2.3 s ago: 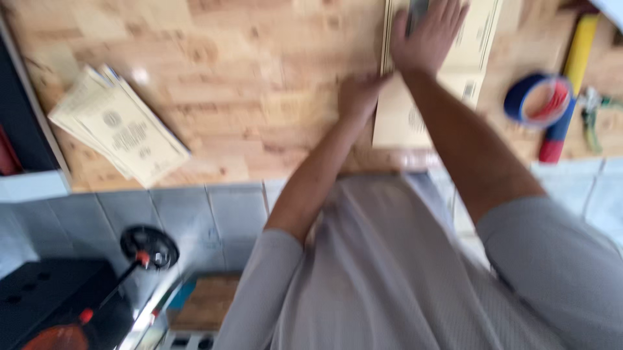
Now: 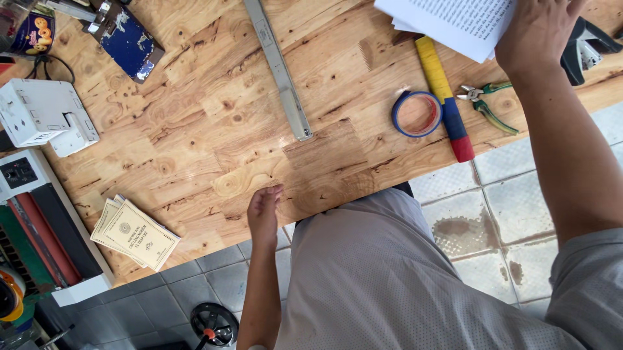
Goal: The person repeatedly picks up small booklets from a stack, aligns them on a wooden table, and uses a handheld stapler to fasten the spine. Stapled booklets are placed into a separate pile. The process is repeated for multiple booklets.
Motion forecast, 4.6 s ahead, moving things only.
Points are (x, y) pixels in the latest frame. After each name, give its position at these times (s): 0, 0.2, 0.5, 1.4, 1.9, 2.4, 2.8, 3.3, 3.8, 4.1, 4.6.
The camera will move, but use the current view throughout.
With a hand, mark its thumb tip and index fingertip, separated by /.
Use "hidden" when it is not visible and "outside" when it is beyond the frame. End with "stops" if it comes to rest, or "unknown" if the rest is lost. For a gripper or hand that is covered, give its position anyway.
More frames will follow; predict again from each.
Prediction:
cream-covered booklet: (139, 235) (139, 235) (143, 236) (196, 199) (247, 179) (242, 189) (242, 189) (246, 219) (232, 192) (268, 182) (289, 178)
left hand: (270, 190)/(275, 190) (224, 207)/(226, 206) (157, 234)/(143, 246) (208, 212)/(203, 210) (240, 209)/(220, 205) (238, 218)/(225, 210) (244, 228)/(244, 218) (248, 235)/(241, 212) (245, 247)/(239, 228) (260, 212)/(264, 205) (276, 196)/(283, 192)

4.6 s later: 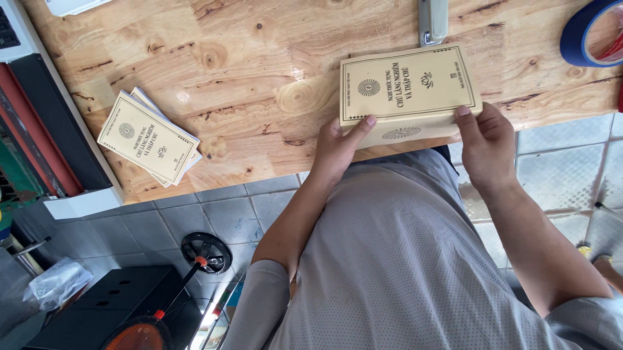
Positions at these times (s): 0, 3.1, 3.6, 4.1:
cream-covered booklet: (409, 95) (418, 43) (472, 30) (477, 29)
left hand: (372, 120)/(372, 117) (378, 58)/(377, 66) (427, 39)/(426, 47) (426, 43)/(427, 50)
right hand: (462, 108)/(452, 111) outside unknown

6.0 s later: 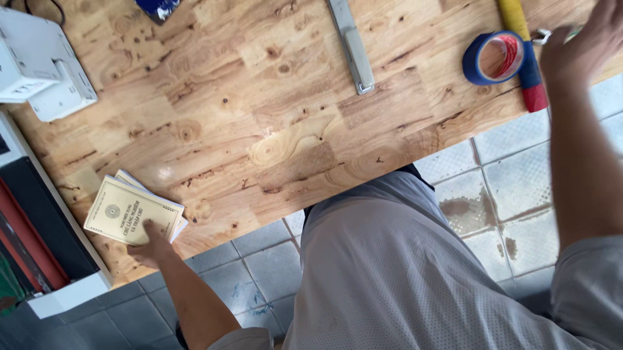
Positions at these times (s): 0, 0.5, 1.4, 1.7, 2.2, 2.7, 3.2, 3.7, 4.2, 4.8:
cream-covered booklet: (133, 214) (125, 208) (310, 160) (315, 136) (325, 159) (314, 129) (335, 135) (362, 129) (357, 125) (365, 118)
left hand: (147, 222)/(126, 247) (145, 215)/(123, 233) (287, 176)/(267, 160) (296, 175)/(278, 165) (293, 187)/(292, 188) (301, 193)/(298, 181) (316, 176)/(314, 169) (336, 151)/(334, 150) (332, 137)/(335, 142) (344, 131)/(344, 136)

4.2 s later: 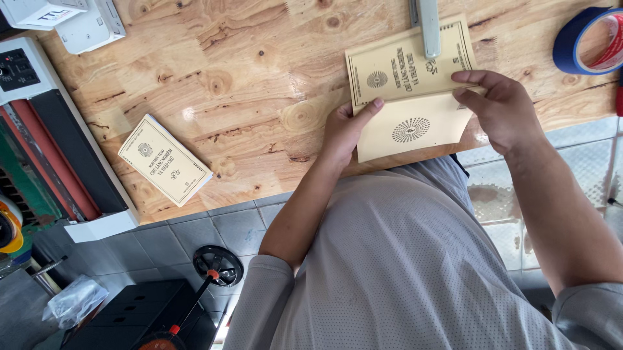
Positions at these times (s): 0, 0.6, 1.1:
cream-covered booklet: (411, 92) (420, 84) (427, 84)
left hand: (379, 103)/(380, 108) (392, 96)/(390, 102) (398, 100)/(392, 103)
right hand: (456, 94)/(452, 80) (461, 84)/(465, 74) (469, 79)/(475, 70)

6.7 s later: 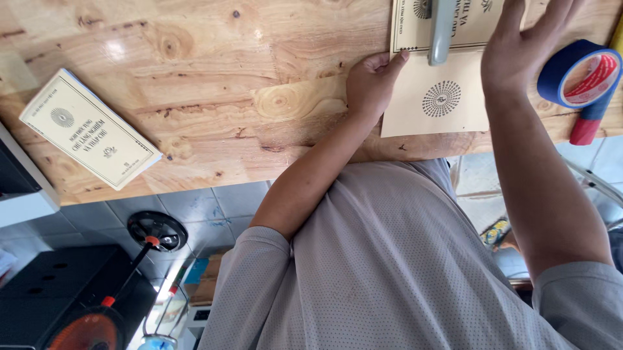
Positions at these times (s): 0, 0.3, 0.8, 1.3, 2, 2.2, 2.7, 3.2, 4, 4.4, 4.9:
cream-covered booklet: (446, 53) (435, 68) hidden hidden hidden hidden hidden hidden hidden hidden hidden
cream-covered booklet: (90, 129) (90, 129) (90, 129) (89, 123) (93, 112) (184, 89) (302, 88) (321, 102) (353, 119) (375, 104) (383, 115)
left hand: (406, 55)/(403, 63) (392, 72)/(389, 81) (92, 135)/(82, 129) (110, 148)/(100, 163) (146, 124)/(121, 134) (219, 118)/(208, 109) (280, 127)/(247, 118) (314, 154)/(298, 149) (315, 160)/(313, 147) (326, 139)/(331, 129) (321, 139)/(322, 120)
right hand: (519, 5)/outside (493, 67)/(510, 54) unknown

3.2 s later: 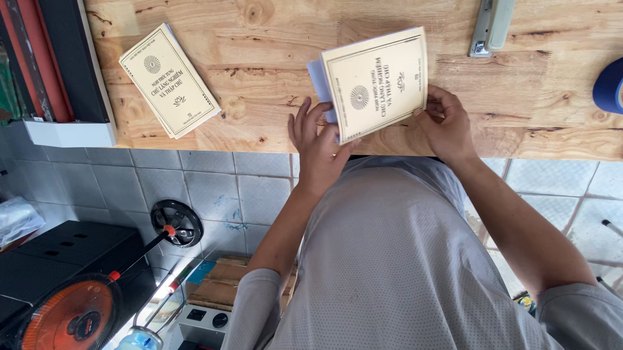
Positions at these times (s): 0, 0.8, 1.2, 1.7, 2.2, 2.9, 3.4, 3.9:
cream-covered booklet: (375, 86) (403, 100) (430, 80) (437, 88) (450, 120) (466, 95) (462, 100) (449, 92)
left hand: (357, 138)/(343, 130) (357, 142)/(359, 128) (371, 124)/(377, 118) (368, 121)/(370, 107) (403, 133)/(403, 132) (413, 111)/(414, 112) (413, 100)/(414, 104) (409, 97)/(409, 100)
right hand: (417, 111)/(425, 88) (448, 107)/(450, 86) (488, 106)/(478, 90) (474, 126)/(473, 112) (495, 139)/(485, 136) (510, 115)/(499, 110) (510, 108)/(499, 109) (490, 102)/(485, 107)

